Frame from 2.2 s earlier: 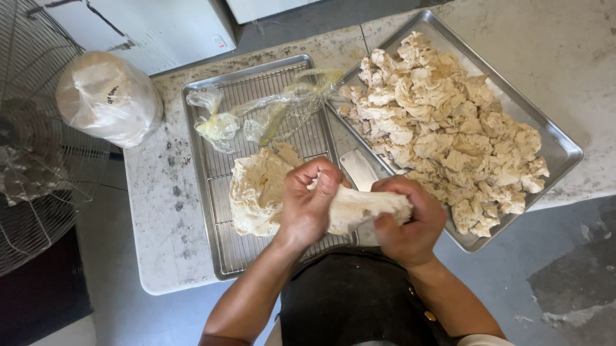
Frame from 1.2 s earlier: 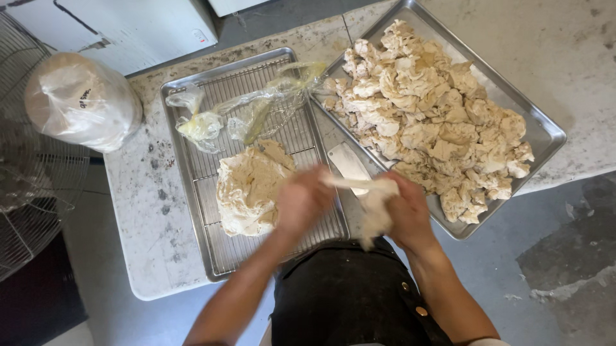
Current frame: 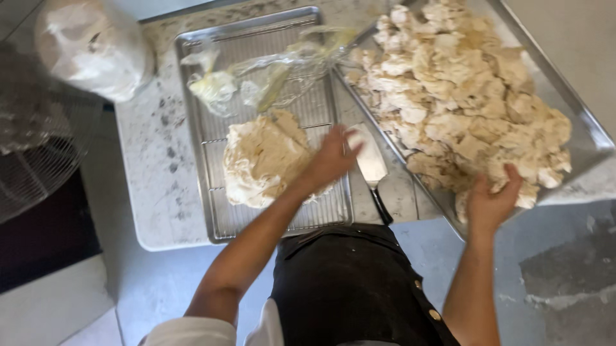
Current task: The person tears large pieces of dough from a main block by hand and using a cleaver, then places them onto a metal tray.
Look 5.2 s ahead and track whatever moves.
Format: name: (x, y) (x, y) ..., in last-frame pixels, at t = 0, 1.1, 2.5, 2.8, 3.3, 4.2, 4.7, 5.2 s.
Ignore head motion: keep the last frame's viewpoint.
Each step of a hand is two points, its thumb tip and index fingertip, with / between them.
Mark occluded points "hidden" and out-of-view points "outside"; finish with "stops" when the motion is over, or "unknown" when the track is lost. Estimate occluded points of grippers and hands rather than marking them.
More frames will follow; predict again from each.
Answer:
large dough block: (267, 161) (239, 173) (204, 170) (220, 160) (207, 172) (164, 202) (203, 164) (231, 166)
flat dough piece: hidden hidden (373, 135) (552, 46) hidden hidden hidden hidden
dough chunk: hidden hidden hidden hidden hidden (272, 157) (296, 131) (465, 6)
left hand: (360, 142)/(353, 130) (247, 193)/(225, 179) (217, 164)/(204, 152) (212, 162)/(192, 141) (220, 162)/(207, 142) (240, 189)/(211, 167) (222, 182)/(226, 159) (214, 192)/(218, 167)
right hand: (474, 169)/(500, 157) (281, 135)/(284, 125) (362, 139)/(366, 120) (501, 65)/(544, 35) (240, 182)/(224, 145) (273, 146)/(256, 146) (297, 132)/(293, 109) (457, 32)/(464, 1)

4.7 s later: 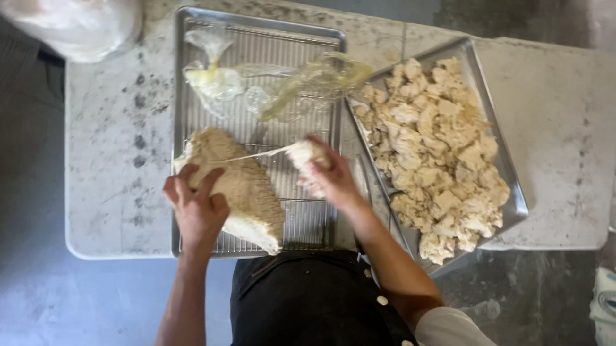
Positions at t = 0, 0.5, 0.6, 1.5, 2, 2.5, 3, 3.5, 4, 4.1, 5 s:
large dough block: (234, 190) (236, 190) (227, 194) (251, 167) (266, 174) (274, 168) (277, 162) (273, 173) (276, 179) (280, 179) (281, 174)
dough chunk: (308, 160) (464, 88) hidden hidden hidden hidden hidden hidden hidden hidden hidden
dough chunk: hidden hidden hidden hidden hidden hidden hidden (275, 128) (337, 150) (341, 145) (422, 139)
left hand: (210, 196)/(221, 171) (195, 205)/(206, 177) (183, 207)/(191, 177) (252, 162)/(222, 135) (238, 157)/(217, 130) (251, 165)/(234, 135) (232, 139)/(237, 124) (225, 162)/(229, 143) (229, 165)/(224, 144) (249, 162)/(234, 131) (270, 135)/(261, 120)
right hand: (311, 161)/(309, 136) (453, 106)/(464, 84) (432, 112)/(440, 91) (266, 222)/(287, 187) (287, 216)/(306, 177) (295, 208)/(308, 173) (292, 197)/(316, 162) (271, 143)/(281, 117) (333, 144)/(327, 139) (336, 144)/(338, 136) (411, 156)/(436, 145)

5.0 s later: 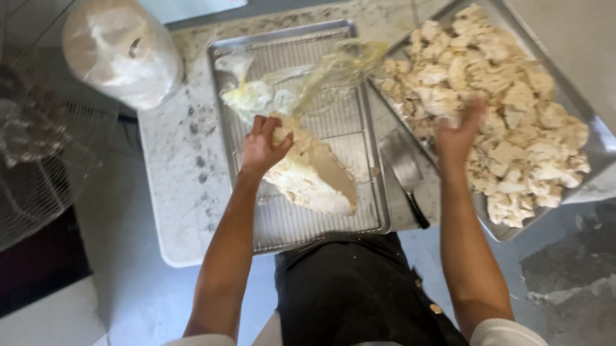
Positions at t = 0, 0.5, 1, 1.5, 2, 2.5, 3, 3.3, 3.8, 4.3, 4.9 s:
large dough block: (308, 168) (287, 167) (285, 163) (281, 160) (311, 174) (323, 178) (302, 181) (294, 173) (302, 174) (299, 170) (303, 170)
yellowish clear plastic wrap: (335, 73) (335, 73) (335, 73) (335, 73) (335, 73) (324, 71) (249, 89) stops
small dough piece: hidden hidden hidden (235, 118) (432, 39) hidden hidden hidden hidden hidden hidden
left hand: (290, 136)/(279, 125) (261, 133)/(254, 126) (281, 140)/(252, 108) (220, 101)/(224, 108) (423, 61)/(432, 37) (312, 89)/(309, 79) (299, 140)/(296, 132) (299, 127)/(298, 127) (308, 149)/(308, 135) (315, 183)/(310, 161) (315, 187)/(310, 161)
right hand: (434, 122)/(460, 103) (289, 177)/(290, 153) (294, 182)/(295, 164) (292, 184)/(296, 170) (298, 191)/(304, 163) (298, 191)/(308, 164) (299, 184)/(300, 158) (303, 181)/(301, 164) (340, 211)/(342, 200) (316, 201)/(334, 157) (338, 175)/(337, 152)

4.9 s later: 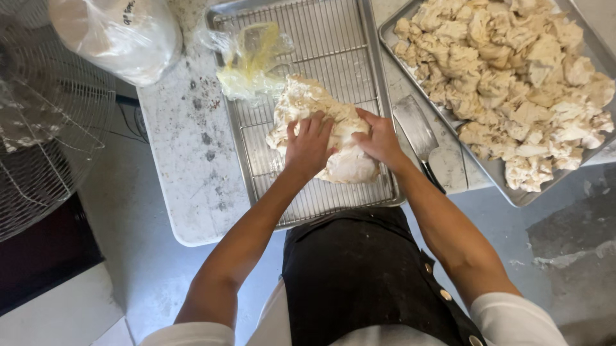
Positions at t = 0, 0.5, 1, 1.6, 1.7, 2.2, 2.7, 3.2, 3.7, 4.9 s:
large dough block: (321, 133) (321, 128) (322, 123) (326, 126) (329, 122) (325, 125) (311, 130) (322, 113) (330, 120) (367, 117)
dough chunk: hidden hidden hidden hidden hidden (366, 138) (388, 144) (365, 124) (396, 153) hidden
left hand: (333, 151)/(328, 123) (331, 144)/(325, 131) (298, 197)/(296, 189) (333, 122)/(307, 82) (330, 118)/(306, 81) (297, 113)/(291, 86) (260, 108)/(267, 102) (310, 118)/(317, 110) (283, 141)/(283, 125) (425, 217)/(411, 195)
right hand: (357, 137)/(356, 113) (353, 158)/(364, 121) (350, 142)/(365, 113) (352, 140)/(362, 121) (352, 143)/(363, 126) (360, 145)/(363, 135) (385, 142)/(385, 136) (369, 130)/(363, 109) (395, 133)/(385, 131) (415, 167)/(404, 161)

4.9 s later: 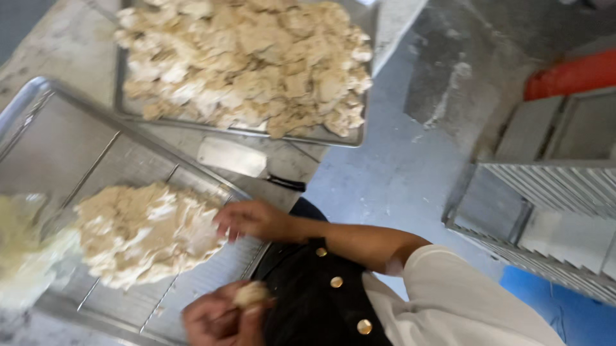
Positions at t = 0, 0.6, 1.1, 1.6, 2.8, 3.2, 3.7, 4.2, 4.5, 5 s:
large dough block: (149, 234) (149, 234) (134, 235) (117, 247) (38, 330) (34, 335) (51, 308) (116, 274) (113, 278) (93, 304)
small dough lump: (250, 295) (163, 222) hidden hidden hidden hidden hidden hidden hidden hidden
left hand: (257, 288)/(230, 283) (174, 217)/(147, 209) (139, 223)/(82, 228) (147, 245)/(107, 257) (123, 281)/(112, 283) (104, 255)/(116, 246) (154, 280)/(126, 275) (196, 285)/(162, 284) (194, 292)/(162, 288) (173, 299)/(148, 313)
right hand: (235, 220)/(224, 221) (318, 140)/(322, 123) (187, 215)/(181, 181) (180, 234)/(181, 195) (101, 284)/(53, 263) (156, 269)/(113, 242) (180, 276)/(135, 259) (212, 286)/(175, 285) (199, 300)/(174, 291) (152, 276)/(134, 233)

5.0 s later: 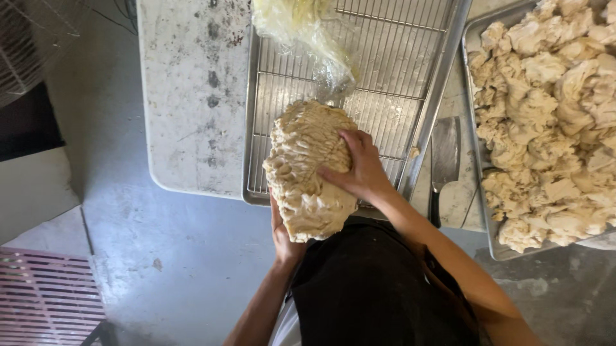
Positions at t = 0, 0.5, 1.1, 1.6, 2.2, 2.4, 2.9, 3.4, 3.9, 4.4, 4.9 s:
large dough block: (310, 170) (313, 176) (319, 170) (317, 182) (310, 180) (308, 181) (302, 191) (294, 175) (287, 177) (319, 154) (302, 140)
small dough lump: hidden hidden (309, 221) (296, 245) (275, 215) (273, 224) (248, 240) (247, 219) hidden hidden hidden
dough chunk: hidden hidden hidden hidden (346, 172) (358, 209) hidden hidden hidden hidden hidden
left hand: (308, 210)/(272, 179) (300, 222)/(266, 196) (316, 201)/(323, 195) (307, 226)/(311, 219) (285, 198)/(294, 197) (280, 204)/(290, 203) (254, 226)/(243, 205) (253, 219)/(234, 210) (253, 200)/(251, 194) (281, 139)/(262, 112) (290, 134)/(283, 118)
right hand: (317, 176)/(339, 129) (341, 153)/(342, 140) (339, 129)/(340, 133) (333, 176)/(344, 164) (333, 187)/(333, 170) (347, 218)/(347, 196) (588, 258)/outside (532, 131)/(547, 112) (308, 189)/(295, 134) (351, 188)/(370, 159) (290, 122)/(288, 105)

